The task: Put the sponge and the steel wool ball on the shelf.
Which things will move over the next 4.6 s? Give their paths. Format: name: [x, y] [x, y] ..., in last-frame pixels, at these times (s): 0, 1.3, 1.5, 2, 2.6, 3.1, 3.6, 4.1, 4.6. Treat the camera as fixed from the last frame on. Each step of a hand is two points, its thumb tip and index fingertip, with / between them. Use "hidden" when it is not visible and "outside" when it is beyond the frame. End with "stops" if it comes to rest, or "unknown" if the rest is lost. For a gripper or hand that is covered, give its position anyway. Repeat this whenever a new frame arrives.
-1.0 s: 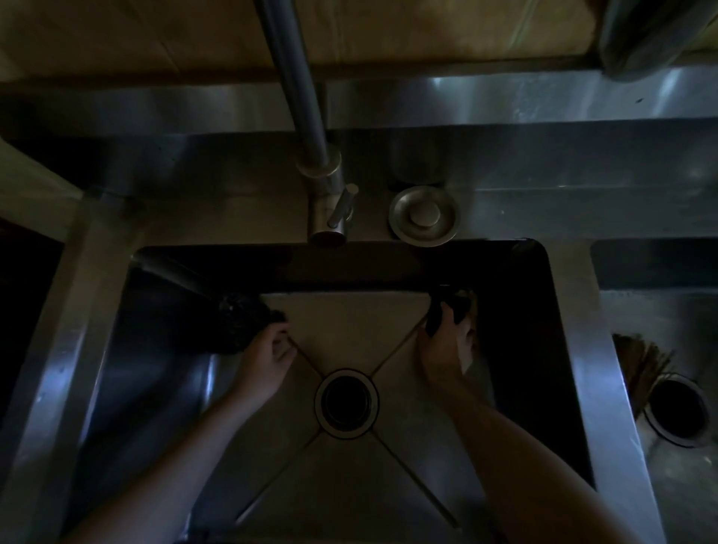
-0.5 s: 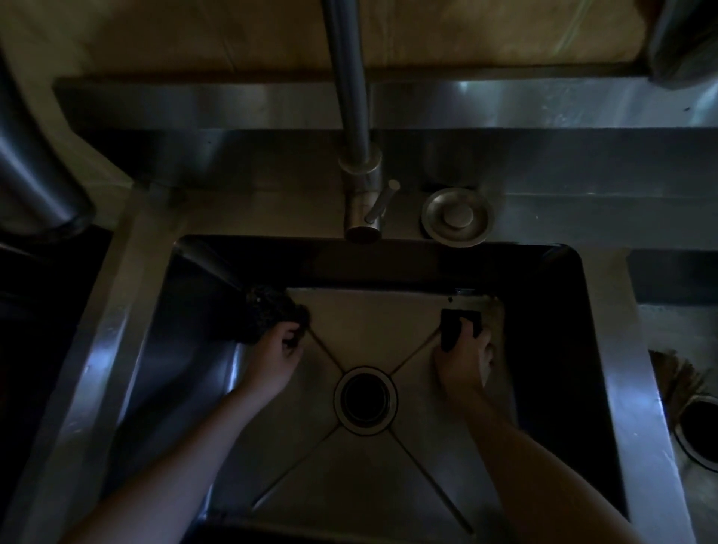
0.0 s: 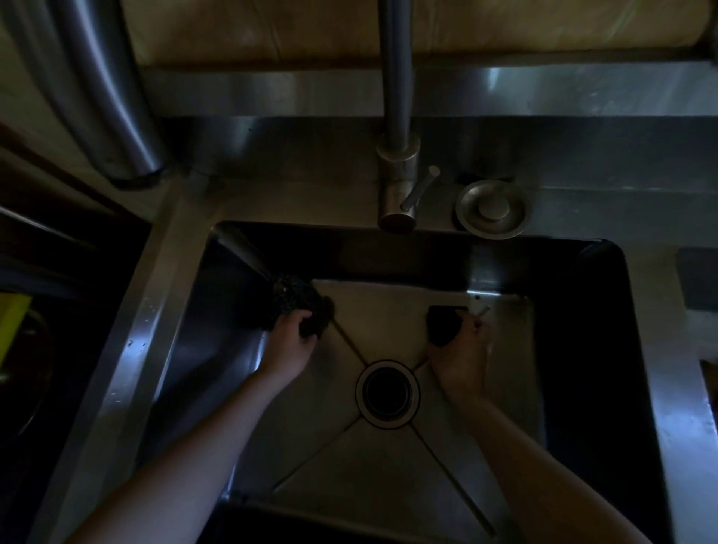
steel wool ball: [303, 307] [322, 327] [326, 337] [334, 351] [336, 371] [324, 379] [270, 389] [159, 416] outside
dark rectangular sponge: [445, 324] [407, 338] [409, 343] [407, 348] [407, 365] [401, 368] [402, 376] [301, 383] outside
left hand: [313, 337]/[309, 316] [315, 349]/[324, 304] [318, 357]/[329, 312] [319, 365]/[331, 331] [312, 378]/[334, 345] [307, 396]/[319, 353] [255, 421]/[261, 360] [137, 472]/[124, 385] outside
right hand: [431, 345]/[452, 317] [395, 366]/[416, 326] [397, 371]/[419, 331] [395, 376]/[417, 333] [395, 396]/[415, 352] [392, 404]/[411, 348] [394, 419]/[412, 352] [296, 424]/[302, 347] outside

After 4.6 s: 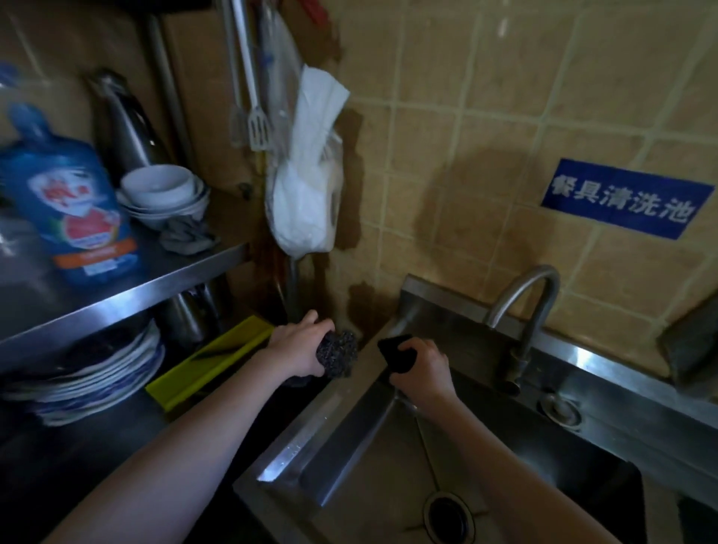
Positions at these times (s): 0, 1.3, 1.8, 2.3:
steel wool ball: [334, 351] outside outside outside
dark rectangular sponge: [397, 352] [18, 297] [11, 299] [12, 300]
left hand: [323, 371]/[331, 331] outside outside outside
right hand: [389, 377]/[396, 345] [25, 326]/[23, 299] [9, 318]/[19, 296] outside/[26, 294]

